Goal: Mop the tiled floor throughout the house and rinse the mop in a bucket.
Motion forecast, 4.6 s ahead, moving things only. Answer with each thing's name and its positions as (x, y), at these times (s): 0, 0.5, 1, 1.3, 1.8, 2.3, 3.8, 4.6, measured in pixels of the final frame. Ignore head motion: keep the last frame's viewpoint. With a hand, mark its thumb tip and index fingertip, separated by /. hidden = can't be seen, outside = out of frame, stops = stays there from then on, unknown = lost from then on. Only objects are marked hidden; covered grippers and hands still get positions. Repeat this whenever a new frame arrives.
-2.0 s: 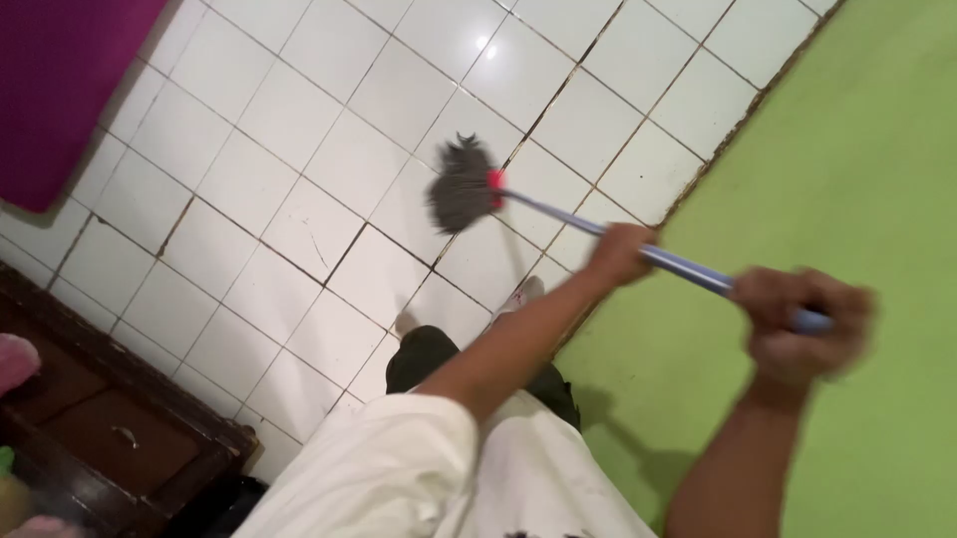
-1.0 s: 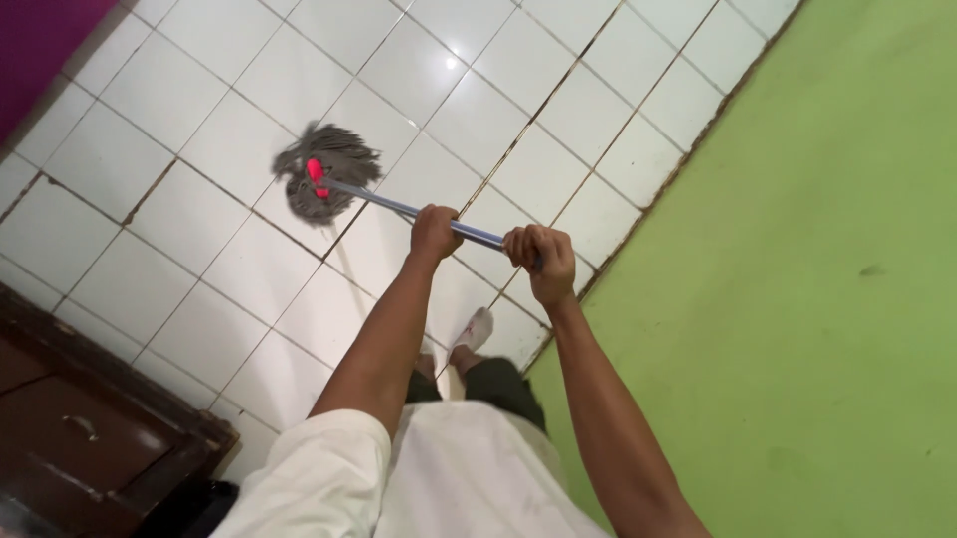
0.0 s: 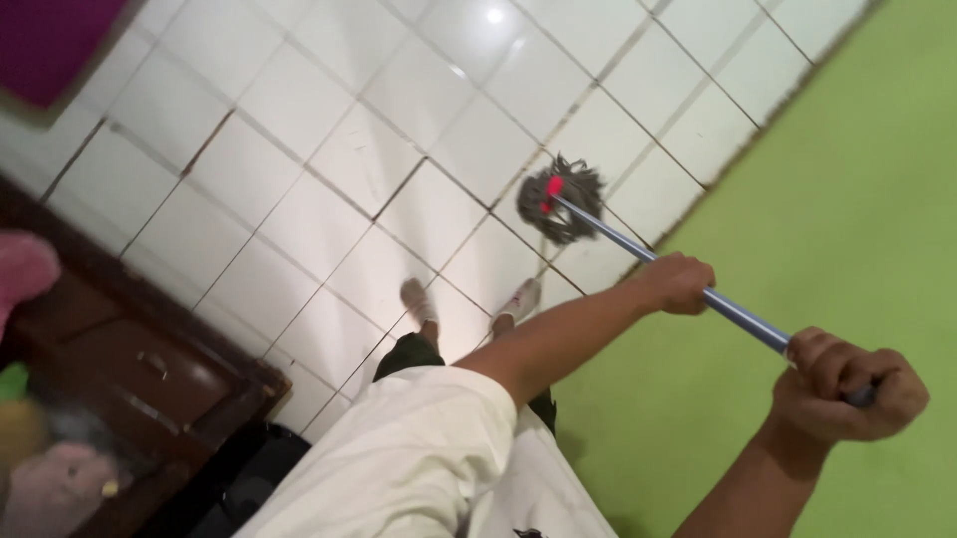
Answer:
grey string mop with blue handle: (631, 247) (334, 152) (246, 211) (312, 130) (269, 177) (236, 243) (261, 162) (272, 149)
left hand: (698, 302)/(695, 303) (430, 164)/(422, 160) (349, 195)/(346, 202) (429, 145)/(419, 143) (385, 148)/(373, 151) (344, 209)/(336, 214) (385, 130)/(375, 149) (386, 141)/(378, 144)
right hand: (899, 367)/(858, 397) (468, 141)/(478, 176) (341, 148)/(363, 188) (418, 135)/(429, 180) (328, 70)/(353, 120) (297, 152)/(321, 191) (241, 117)/(299, 160) (330, 153)/(358, 189)

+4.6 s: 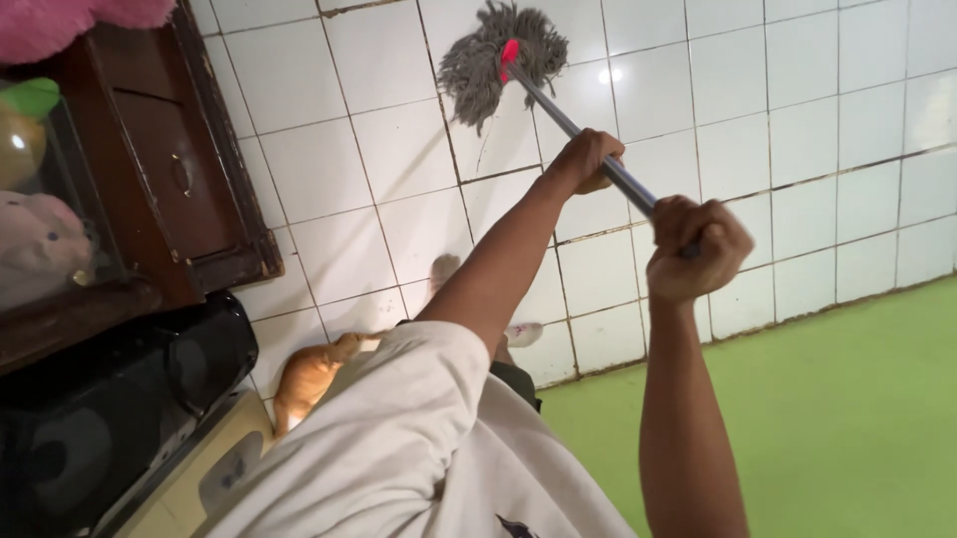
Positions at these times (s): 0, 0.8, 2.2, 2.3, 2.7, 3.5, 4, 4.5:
grey string mop with blue handle: (565, 123) (583, 218) (605, 350) (634, 364) (583, 392) (493, 415) (604, 480) (467, 428)
left hand: (617, 170)/(611, 168) (639, 256)/(634, 251) (656, 367)/(647, 364) (672, 381)/(664, 378) (633, 411)/(626, 409) (543, 419)/(536, 419) (627, 518)/(622, 515) (515, 441)/(513, 441)
right hand: (739, 222)/(703, 250) (871, 301)/(833, 318) outside/(794, 531) outside outside outside outside outside

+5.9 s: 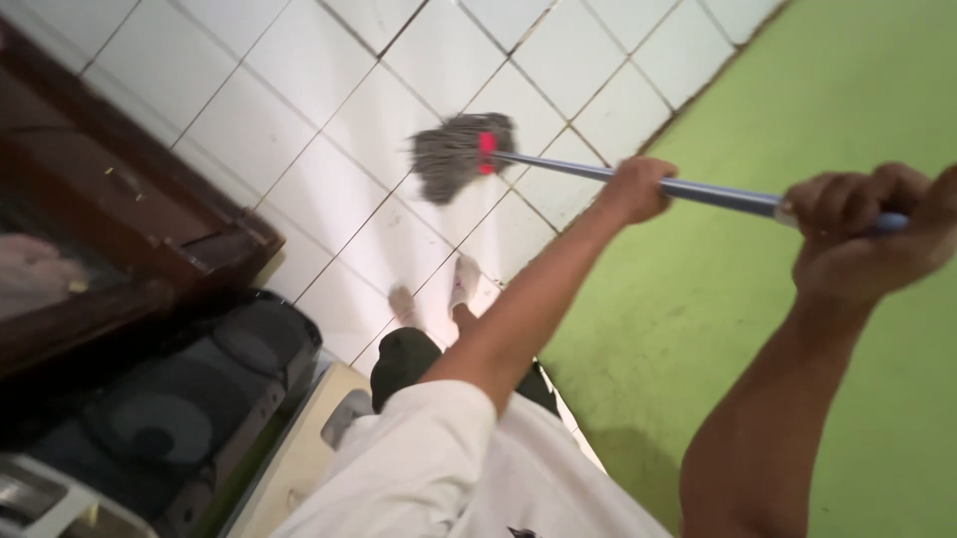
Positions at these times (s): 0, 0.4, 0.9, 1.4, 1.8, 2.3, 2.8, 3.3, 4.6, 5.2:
grey string mop with blue handle: (591, 172) (623, 208) (466, 171) (701, 110) (739, 103) (525, 113) (560, 137) (532, 222) (464, 347) (495, 367)
left hand: (663, 187)/(661, 188) (694, 249)/(690, 247) (521, 200)/(518, 191) (732, 179)/(716, 178) (750, 182)/(750, 174) (582, 161)/(580, 160) (613, 187)/(610, 186) (602, 265)/(603, 261) (548, 338)/(543, 337) (571, 339)/(561, 342)
right hand: outside/(860, 243) (881, 295)/(823, 318) (678, 193)/(645, 231) (939, 211)/(881, 245) (944, 179)/(882, 199) (806, 109)/(759, 145) (828, 213)/(781, 250) (783, 359)/(733, 361) (662, 483)/(652, 487) (639, 516)/(632, 536)

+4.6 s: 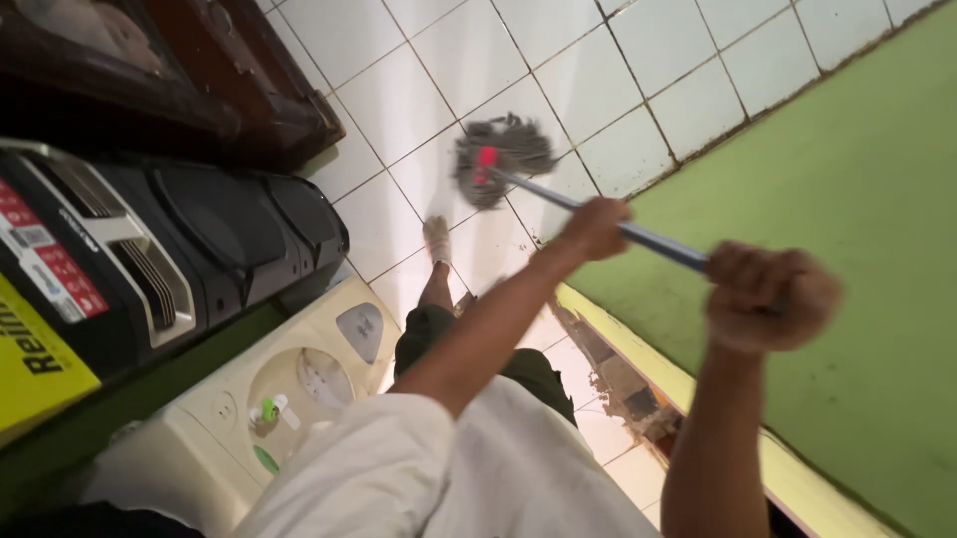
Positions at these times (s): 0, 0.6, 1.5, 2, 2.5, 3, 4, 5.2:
grey string mop with blue handle: (559, 199) (590, 221) (483, 192) (519, 234) (480, 306) (504, 382) (533, 492) outside
left hand: (625, 240)/(620, 237) (651, 243)/(638, 245) (543, 202)/(535, 204) (590, 230)/(586, 231) (566, 289)/(546, 287) (569, 359)/(566, 358) (593, 436)/(589, 435) outside
right hand: (809, 281)/(777, 310) (768, 323)/(743, 359) (656, 272)/(631, 297) (720, 315)/(690, 322) (706, 405)/(661, 405) outside outside outside

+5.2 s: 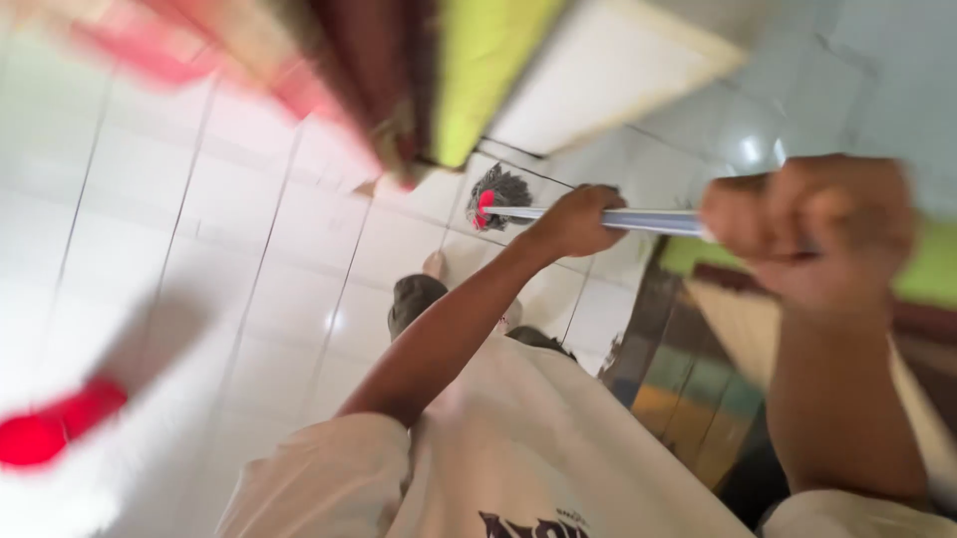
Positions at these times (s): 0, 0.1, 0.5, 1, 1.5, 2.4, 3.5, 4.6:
grey string mop with blue handle: (529, 214) (494, 220) (214, 239) outside outside outside outside (24, 401)
left hand: (628, 225)/(623, 217) (601, 213)/(596, 201) (355, 187)/(354, 183) outside outside outside (42, 384)/(52, 385) (120, 381)/(123, 380)
right hand: (854, 207)/(803, 256) (822, 178)/(777, 225) (159, 118)/(257, 155) outside outside outside outside outside

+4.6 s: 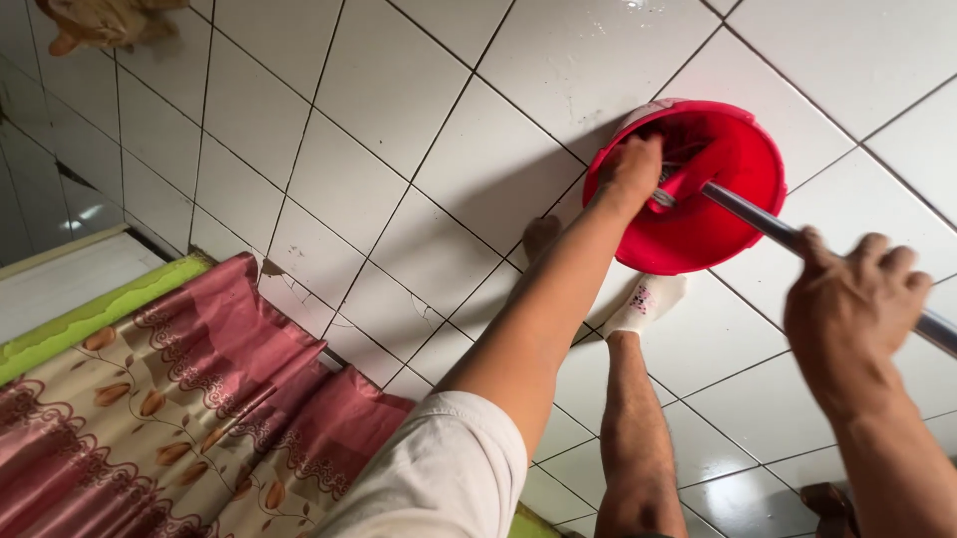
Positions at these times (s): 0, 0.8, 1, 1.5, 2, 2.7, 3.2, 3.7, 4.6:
grey string mop with blue handle: (755, 218) (726, 252) (704, 312) (671, 371) (691, 394) (751, 431) (701, 415) (628, 368) (719, 458)
left hand: (652, 147)/(655, 142) (635, 206)/(624, 208) (656, 196)/(655, 234) (683, 272)/(684, 292) (645, 339)/(661, 341) (710, 261)/(762, 241) (711, 160)/(720, 157) (751, 203)/(701, 143) (782, 167)/(784, 169)
right hand: (821, 259)/(816, 239) (744, 278)/(744, 286) (724, 375)/(736, 369) (746, 263)/(661, 282) (775, 224)/(664, 206) (860, 275)/(731, 275) (804, 300)/(680, 283) (671, 262)/(635, 250) (783, 332)/(682, 315)

